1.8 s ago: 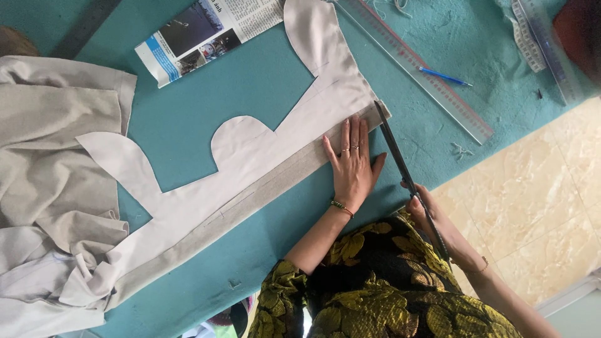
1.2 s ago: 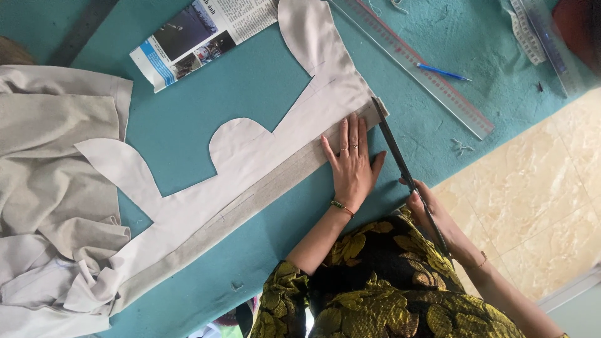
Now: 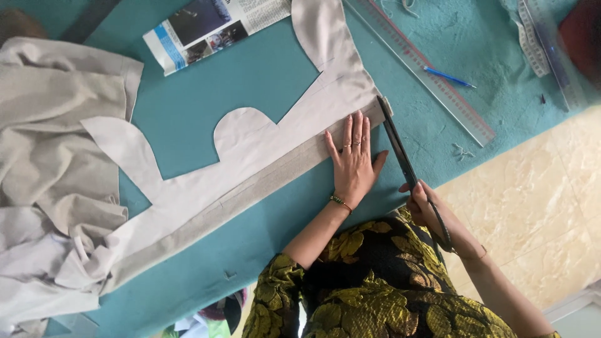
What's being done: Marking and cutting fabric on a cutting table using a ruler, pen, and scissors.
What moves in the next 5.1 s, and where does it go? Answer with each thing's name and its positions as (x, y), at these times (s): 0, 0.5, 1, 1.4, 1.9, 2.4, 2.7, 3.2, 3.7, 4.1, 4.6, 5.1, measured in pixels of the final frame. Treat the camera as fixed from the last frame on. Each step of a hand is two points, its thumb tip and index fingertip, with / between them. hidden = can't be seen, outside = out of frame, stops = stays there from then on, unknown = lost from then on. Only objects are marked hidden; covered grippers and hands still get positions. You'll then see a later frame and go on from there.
large black tailor's scissors: (410, 176) (458, 144) (467, 78) (450, 59) (440, 58) (439, 55) (429, 63) (423, 61) (405, 74) (404, 73) (388, 86) (382, 93)
left hand: (388, 151)/(366, 118) (394, 150)/(370, 122) (407, 136)/(373, 121) (410, 134)/(380, 115) stops
right hand: (418, 183)/(402, 193) (477, 154)/(447, 154) (498, 75)/(464, 86) (480, 53)/(446, 64) (467, 58)/(436, 60) (464, 54)/(440, 61) (451, 68)/(423, 69) (443, 65)/(433, 65) (432, 77)/(414, 76) (413, 69)/(411, 79) (409, 90)/(402, 90) (396, 98)/(404, 97)

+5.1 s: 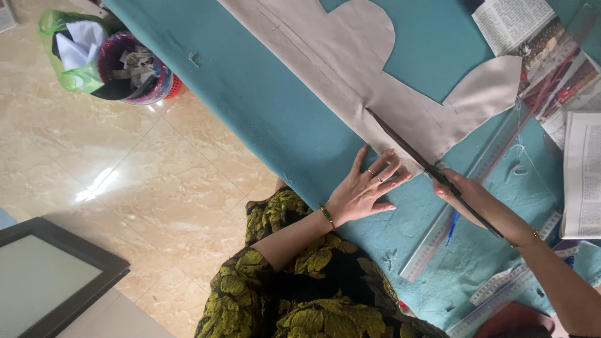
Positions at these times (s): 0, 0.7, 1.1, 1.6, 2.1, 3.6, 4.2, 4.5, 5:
large black tailor's scissors: (432, 170) (417, 155) (403, 141) (387, 129) (379, 121) (352, 96) (345, 90) (341, 90) (331, 187)
left hand: (395, 209)/(412, 172) (395, 209)/(412, 172) (395, 210)/(410, 171) (394, 210)/(408, 172) (394, 209)/(407, 171) (390, 209)/(402, 166) (388, 215)/(397, 167) (350, 195)/(369, 156) (239, 81)/(238, 53)
right hand: (432, 183)/(431, 192) (418, 171)/(414, 164) (403, 159)/(403, 159) (390, 146)/(389, 146) (378, 136)/(389, 151) (347, 105)/(363, 119) (338, 98)/(356, 113) (336, 103)/(351, 119) (325, 202)/(320, 186)

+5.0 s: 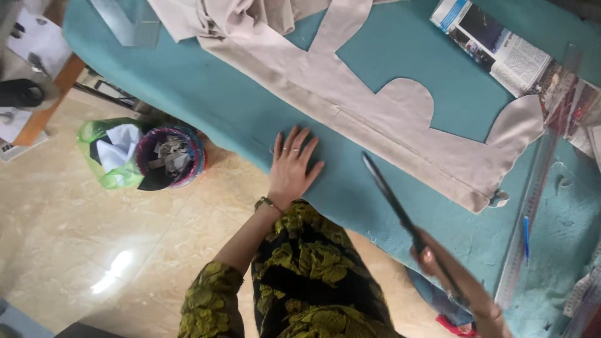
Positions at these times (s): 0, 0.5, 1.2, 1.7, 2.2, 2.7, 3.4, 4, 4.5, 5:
large black tailor's scissors: (414, 233) (346, 238) (308, 165) (306, 167) (308, 167) (373, 214) (391, 203) (375, 170) (447, 258) (495, 253)
thin beige fabric trimming: hidden hidden hidden hidden hidden hidden (386, 99) (387, 102) (474, 157) (508, 190)
left hand: (323, 161)/(317, 139) (323, 165)/(315, 140) (307, 120)/(321, 120) (308, 119)/(322, 119) (308, 116)/(322, 118) (332, 138)/(343, 128) (371, 91)/(361, 94) (380, 101)/(376, 102) (476, 161)/(472, 160) (498, 190)/(493, 186)
right hand: (417, 248)/(401, 234) (353, 253)/(340, 229) (298, 185)/(296, 177) (295, 183)/(294, 180) (302, 186)/(287, 187) (371, 237)/(354, 214) (374, 233)/(382, 205) (351, 196)/(373, 167) (412, 261)/(433, 250) (462, 259)/(484, 262)

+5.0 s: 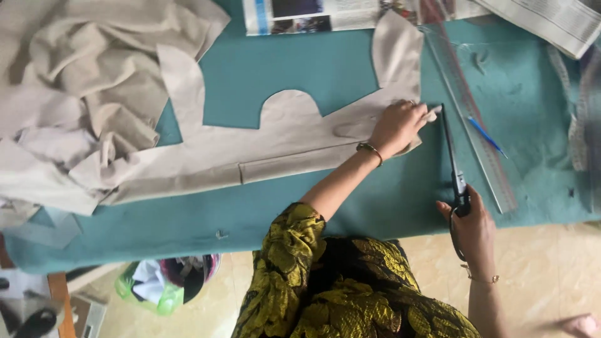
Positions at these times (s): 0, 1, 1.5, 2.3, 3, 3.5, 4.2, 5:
large black tailor's scissors: (458, 180) (341, 170) (287, 161) (442, 143) (434, 144) stops
long folded beige fabric strip: (319, 161) (319, 161) (319, 161) (319, 161) (319, 161) (319, 161) (307, 174) (334, 152)
pale beige fabric piece with curved cutouts: (265, 144) (256, 135) (255, 135) (253, 134) (233, 137) (242, 147) (210, 157) (210, 157)
thin beige fabric trimming: (432, 112) (215, 103) (226, 114) hidden hidden (228, 134) hidden hidden
left hand: (424, 118)/(417, 118) (190, 98)/(195, 103) (208, 108)/(210, 107) (307, 93)/(301, 96) (267, 108)/(265, 102) (218, 128)/(220, 134) (93, 313)/(99, 314) (214, 230)/(211, 221)
right hand: (437, 203)/(463, 187) (377, 176)/(338, 177) (297, 151)/(297, 185) (428, 176)/(457, 147) (422, 179)/(449, 148) (364, 179)/(375, 148) (275, 194)/(278, 163) (363, 182)/(379, 162)

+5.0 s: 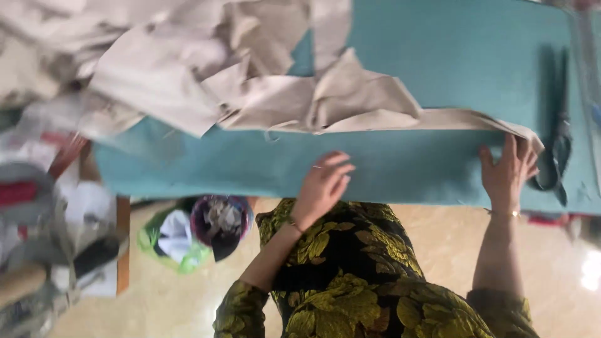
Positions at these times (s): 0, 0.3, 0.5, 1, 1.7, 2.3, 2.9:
long folded beige fabric strip: (451, 118) (465, 119) (473, 119) (491, 123) (495, 108) (492, 104) (482, 88)
left hand: (343, 171)/(344, 161) (434, 159)/(444, 143) (452, 120)/(458, 102) (491, 127)/(488, 125) (480, 94)/(462, 100) (447, 92)/(436, 95) (415, 43)/(407, 53)
right hand: (484, 150)/(507, 132) (513, 147)/(540, 134) (523, 130)/(562, 116) (492, 125)/(500, 93) (558, 103)/(566, 115) (573, 106)/(573, 109) (583, 109)/(598, 120)

